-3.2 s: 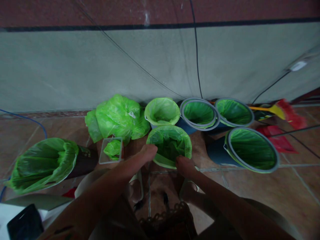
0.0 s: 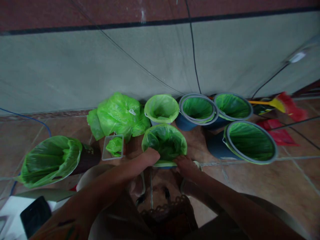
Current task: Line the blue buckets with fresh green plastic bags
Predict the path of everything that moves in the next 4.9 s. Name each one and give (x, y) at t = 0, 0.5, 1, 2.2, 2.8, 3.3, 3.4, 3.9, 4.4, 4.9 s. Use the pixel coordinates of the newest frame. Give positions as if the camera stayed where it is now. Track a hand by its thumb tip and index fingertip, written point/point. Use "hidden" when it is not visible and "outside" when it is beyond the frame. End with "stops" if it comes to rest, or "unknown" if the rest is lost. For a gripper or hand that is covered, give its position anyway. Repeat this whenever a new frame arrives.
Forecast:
blue bucket: (165, 149) (164, 149) (164, 149) (163, 143) (164, 143) (168, 148) (172, 149) (174, 151) stops
green plastic bag: (165, 143) (164, 143) (164, 144) (163, 140) (164, 140) (168, 143) (172, 145) (174, 148) stops
left hand: (153, 161)/(154, 162) (162, 165)/(161, 165) (163, 174)/(162, 169) (148, 148)/(149, 150) (160, 160)/(160, 161) (158, 158)/(158, 160) (156, 155)/(156, 157) (156, 158)/(161, 158) (155, 161)/(158, 163) (156, 162)/(158, 162)
right hand: (177, 167)/(174, 164) (177, 162)/(173, 162) (179, 164)/(174, 163) (175, 160)/(169, 154) (173, 162)/(170, 161) (174, 168)/(172, 167) (172, 170)/(170, 168) (178, 164)/(178, 168) (177, 171)/(174, 169) (177, 169)/(174, 167)

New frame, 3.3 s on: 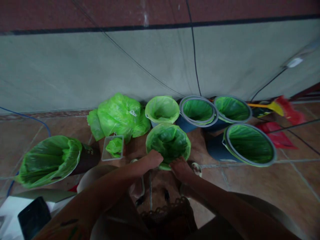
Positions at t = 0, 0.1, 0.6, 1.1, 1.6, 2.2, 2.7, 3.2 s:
blue bucket: (168, 149) (172, 150) stops
green plastic bag: (168, 144) (173, 146) stops
left hand: (158, 159)/(158, 161) (157, 156)/(156, 158) (156, 160)/(161, 160) (156, 162)/(158, 164) (156, 163)/(158, 163) (166, 167)/(166, 168) (163, 169)/(165, 169) (179, 173)/(177, 172)
right hand: (174, 169)/(172, 168) (172, 171)/(170, 170) (178, 165)/(178, 169) (177, 172)/(174, 171) (177, 170)/(174, 168) (184, 167)/(181, 168) (182, 172)/(176, 169) (202, 145)/(202, 147)

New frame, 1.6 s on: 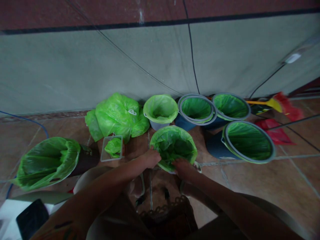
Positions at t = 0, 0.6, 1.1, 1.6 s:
left hand: (155, 163)/(157, 163) (165, 167)/(166, 168) (163, 168)/(164, 168) (178, 172)/(176, 171)
right hand: (176, 169)/(173, 167) (183, 166)/(180, 167) (181, 170)/(176, 168) (201, 143)/(201, 146)

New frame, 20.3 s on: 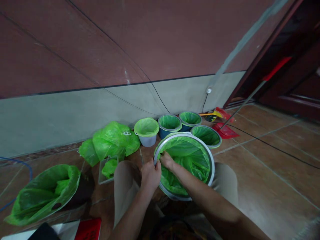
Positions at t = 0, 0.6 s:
right hand: (157, 156)/(154, 153) (168, 175)/(168, 177)

